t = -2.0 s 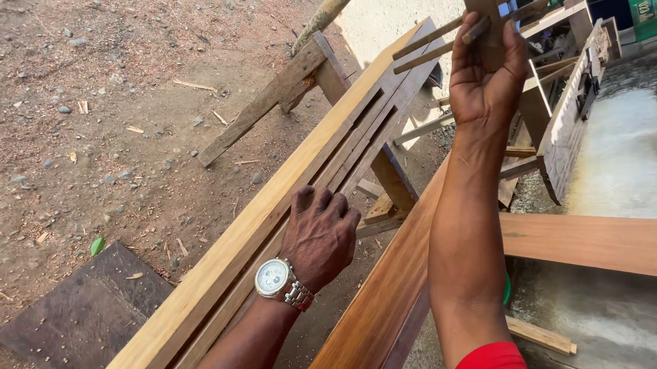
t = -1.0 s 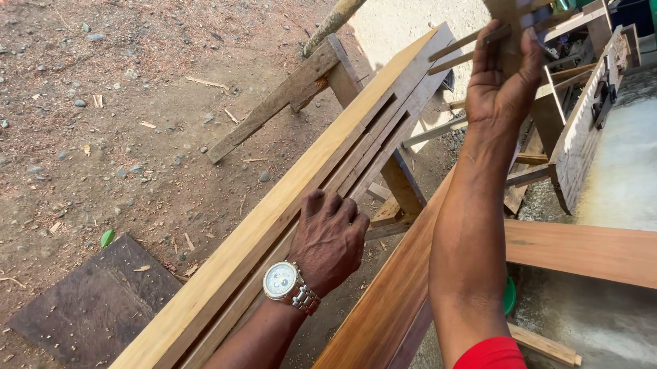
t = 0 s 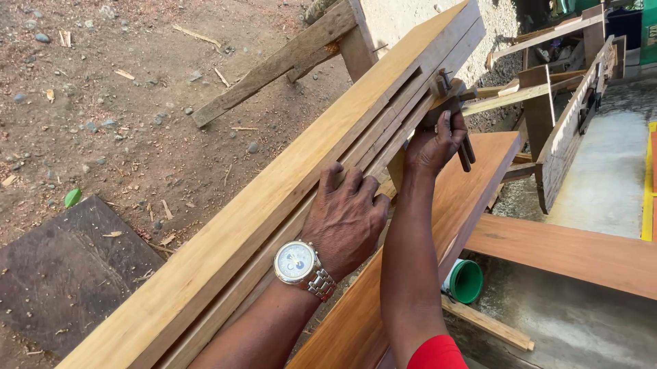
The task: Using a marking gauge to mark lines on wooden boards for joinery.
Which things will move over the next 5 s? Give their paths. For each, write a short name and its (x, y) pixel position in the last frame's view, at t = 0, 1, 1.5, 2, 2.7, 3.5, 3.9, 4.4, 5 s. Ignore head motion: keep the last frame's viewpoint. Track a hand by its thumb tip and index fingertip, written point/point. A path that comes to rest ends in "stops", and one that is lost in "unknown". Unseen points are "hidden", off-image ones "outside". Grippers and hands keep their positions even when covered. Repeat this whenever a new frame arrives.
wooden marking gauge: (448, 105) (448, 97) (544, 80) (554, 4) outside (492, 107) (456, 101) (450, 98) (452, 96)
right hand: (445, 113)/(455, 110) (447, 110)/(455, 107) (586, 97)/(569, 72) (591, 1)/outside outside (507, 120)/(503, 114) (455, 111)/(465, 105) (457, 108)/(458, 105) (454, 106)/(456, 104)

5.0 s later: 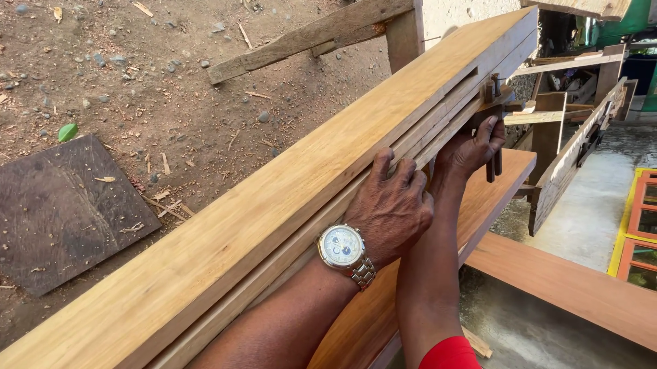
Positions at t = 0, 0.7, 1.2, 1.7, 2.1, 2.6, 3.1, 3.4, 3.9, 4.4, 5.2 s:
wooden marking gauge: (494, 108) (493, 107) (492, 105) (503, 169) (435, 347) outside outside (469, 336) outside (560, 258) (577, 265)
left hand: (419, 209)/(408, 204) (418, 207)/(408, 202) (416, 205)/(406, 202) (423, 216)/(422, 202) (456, 307)/(435, 286) (371, 361)/(375, 342) (466, 344)/(457, 351) (502, 348)/(473, 329) (404, 341)/(413, 301) (410, 346)/(426, 307) (406, 344)/(428, 309)
right hand: (495, 118)/(495, 117) (492, 120)/(492, 115) (494, 117)/(492, 116) (529, 205)/(515, 178) (471, 364)/(440, 338) outside outside (462, 359)/(473, 350) outside (538, 291)/(538, 276) (545, 295)/(560, 284)

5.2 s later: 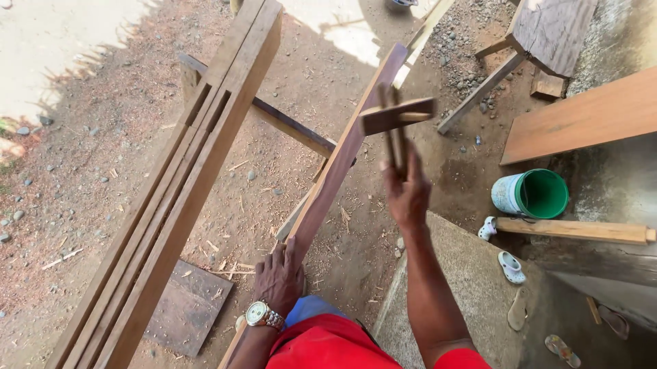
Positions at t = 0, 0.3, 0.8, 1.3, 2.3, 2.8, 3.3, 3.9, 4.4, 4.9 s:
wooden marking gauge: (397, 116) (367, 142) (287, 238) (221, 263) (162, 293) (214, 191) (256, 100) (251, 83) (260, 70) (252, 74)
left hand: (300, 268)/(290, 235) (302, 269)/(291, 237) (237, 231)/(272, 230) (194, 234)/(216, 245) (132, 258)/(160, 269) (116, 198)/(114, 186) (149, 197)/(138, 177) (147, 196)/(136, 175) stops
right hand: (387, 161)/(407, 140) (364, 174)/(383, 152) (312, 258)/(319, 233) (255, 249)/(247, 255) (183, 314)/(194, 274) (236, 184)/(218, 171) (252, 93)/(265, 78) (243, 84)/(256, 61) (254, 74)/(264, 54) (244, 78)/(258, 55)

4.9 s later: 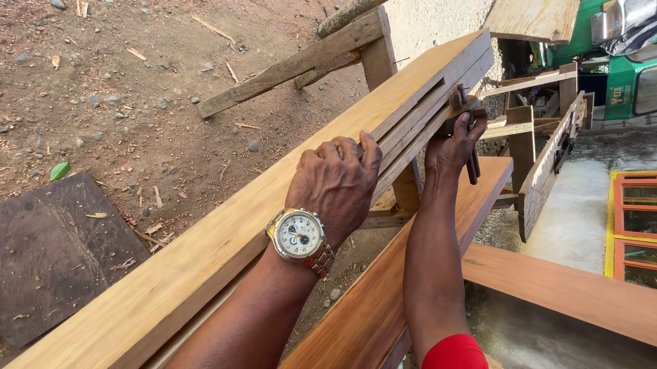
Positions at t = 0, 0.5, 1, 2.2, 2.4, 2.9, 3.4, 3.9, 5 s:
wooden marking gauge: (465, 113) (465, 112) (462, 120) (461, 120) (461, 119) (464, 113) (466, 109) (463, 113) outside
left hand: (359, 169)/(357, 133) (360, 167)/(358, 132) (360, 165)/(357, 131) (360, 165)/(356, 131) (361, 166)/(356, 132) (360, 165)/(356, 132) (363, 165)/(357, 130) (360, 158)/(356, 129) outside/(504, 342)
right hand: (464, 113)/(483, 103) (464, 112)/(482, 103) (480, 117)/(481, 110) (480, 115)/(477, 110) (481, 115)/(478, 110) (469, 111)/(482, 101) (466, 108)/(488, 101) (464, 110)/(483, 105) outside

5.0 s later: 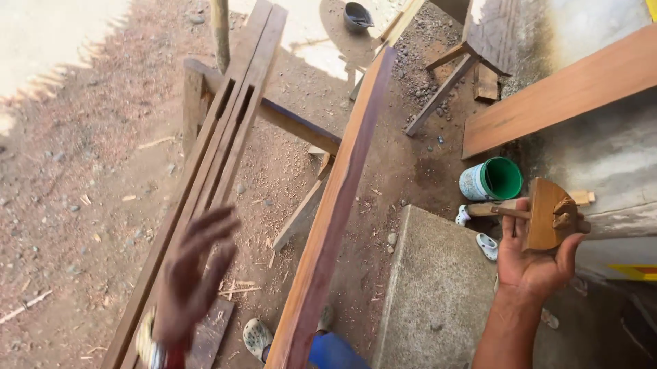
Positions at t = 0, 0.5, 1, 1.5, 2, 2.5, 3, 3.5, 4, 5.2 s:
wooden marking gauge: (550, 215) (604, 205) (565, 204) (520, 113) (491, 18) outside outside outside outside outside
right hand: (584, 234)/(566, 201) (636, 228)/(611, 194) (593, 211)/(580, 196) (555, 110)/(532, 99) (515, 11)/(501, 5) outside outside outside outside outside

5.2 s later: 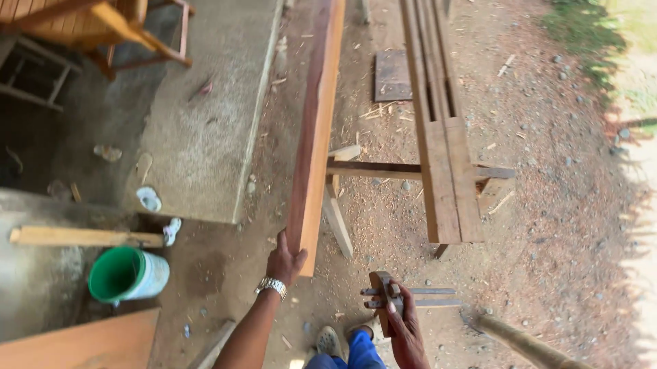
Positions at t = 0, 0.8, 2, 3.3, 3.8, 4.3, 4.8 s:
wooden marking gauge: (384, 301) (325, 262) (309, 263) (307, 230) (307, 227) (307, 261) (304, 217)
left hand: (306, 250)/(284, 228) (309, 268)/(283, 227) (310, 277)/(288, 229) stops
right hand: (390, 304)/(391, 282) (329, 266)/(336, 244) (301, 273)/(313, 256) (298, 239)/(312, 223) (297, 235)/(310, 220) (296, 270)/(309, 255) (295, 226)/(308, 210)

